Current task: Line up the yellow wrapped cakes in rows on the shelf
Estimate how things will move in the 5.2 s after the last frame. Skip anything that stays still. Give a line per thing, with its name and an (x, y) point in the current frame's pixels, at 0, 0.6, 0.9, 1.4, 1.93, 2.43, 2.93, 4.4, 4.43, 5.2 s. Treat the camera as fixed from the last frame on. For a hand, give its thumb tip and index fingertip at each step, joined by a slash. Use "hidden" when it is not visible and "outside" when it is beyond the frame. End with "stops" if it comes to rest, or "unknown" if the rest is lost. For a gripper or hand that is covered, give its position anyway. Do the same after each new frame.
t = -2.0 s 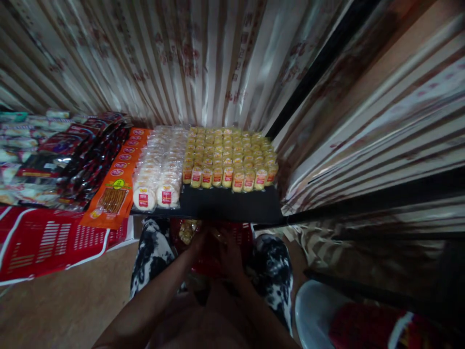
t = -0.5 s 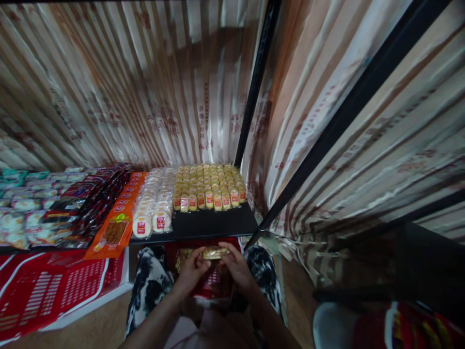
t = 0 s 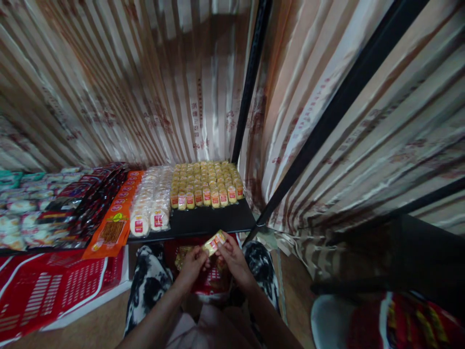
yellow wrapped cake with red label: (214, 243) (219, 232) (213, 215) (207, 206) (206, 204) stops
left hand: (210, 250)/(209, 254) (217, 242)/(215, 245) (205, 232)/(206, 228) (205, 216)/(208, 212) (204, 214)/(206, 208) (205, 214)/(209, 206) (206, 214)/(211, 208) (205, 265)/(210, 259) (204, 264)/(210, 257) (198, 257)/(200, 249)
right hand: (218, 243)/(219, 234) (219, 238)/(218, 232) (217, 221)/(217, 211) (212, 211)/(212, 201) (214, 211)/(210, 203) (216, 212)/(213, 202) (215, 213)/(213, 201) unknown

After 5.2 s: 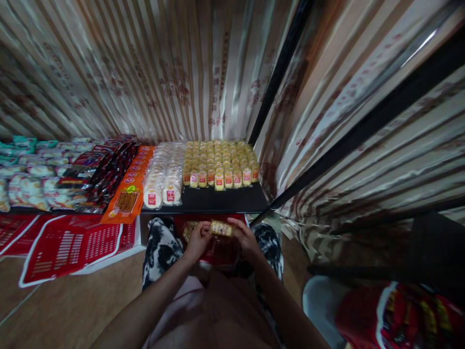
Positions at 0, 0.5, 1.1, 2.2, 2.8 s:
yellow wrapped cake with red label: (221, 229) (225, 227) (225, 223) (210, 197) (210, 185)
left hand: (210, 232)/(212, 226) (214, 225)/(214, 222) (219, 223)/(215, 215) (210, 201)/(209, 198) (208, 187)/(207, 186)

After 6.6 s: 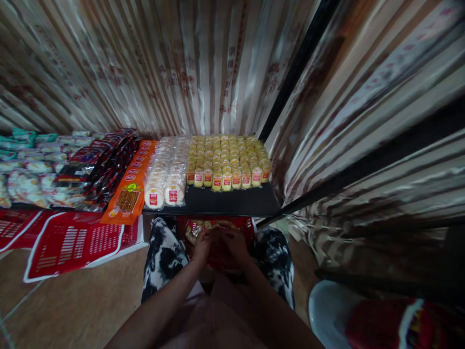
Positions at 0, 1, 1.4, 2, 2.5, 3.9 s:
yellow wrapped cake with red label: hidden (219, 233) (219, 225) (211, 216) (205, 190) (208, 180)
left hand: (214, 238)/(213, 231) (217, 239)/(215, 231) (212, 224)/(211, 218) (209, 213)/(208, 197) (206, 189)/(202, 182) (207, 188)/(208, 187)
right hand: (222, 234)/(218, 233) (232, 230)/(227, 226) (229, 228)/(227, 232) (215, 222)/(212, 217) (219, 193)/(216, 183) (220, 196)/(215, 185)

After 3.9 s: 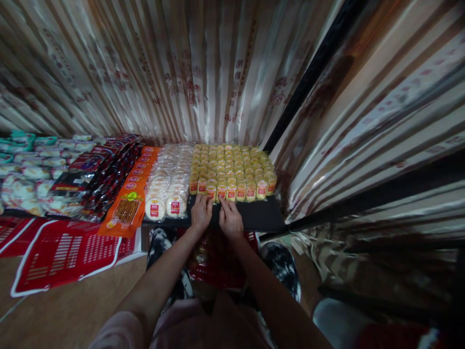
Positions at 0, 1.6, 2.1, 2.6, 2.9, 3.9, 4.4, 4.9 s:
yellow wrapped cake with red label: hidden hidden (200, 256) (205, 246) (212, 236) (209, 211) (206, 198) (206, 196)
left hand: (210, 201)/(212, 199) (200, 262)/(199, 259) (202, 253)/(202, 256) (206, 245)/(205, 248) (210, 243)/(210, 243) (204, 223)/(203, 218) (198, 204)/(197, 200) (198, 201)/(195, 193)

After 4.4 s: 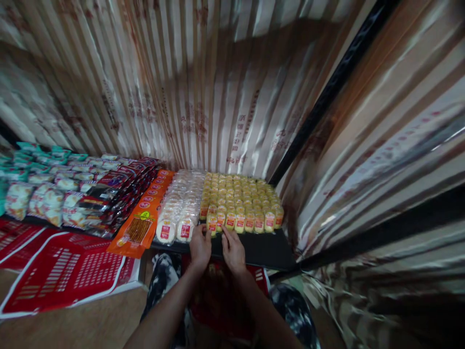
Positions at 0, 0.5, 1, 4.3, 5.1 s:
right hand: (225, 236)/(221, 224) (222, 238)/(219, 223) (222, 239)/(218, 224) (217, 296)/(213, 289) unknown

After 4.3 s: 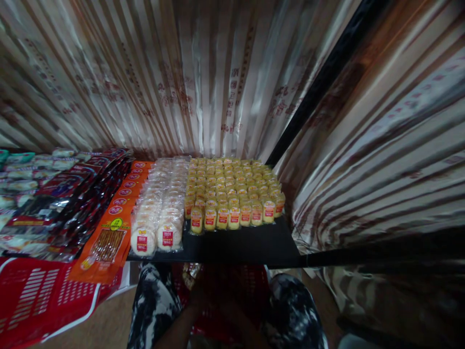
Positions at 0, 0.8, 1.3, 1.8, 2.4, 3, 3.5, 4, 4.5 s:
yellow wrapped cake with red label: hidden (216, 287) (227, 292) (248, 285) (263, 261) (188, 243) (188, 235) (188, 220) (189, 218)

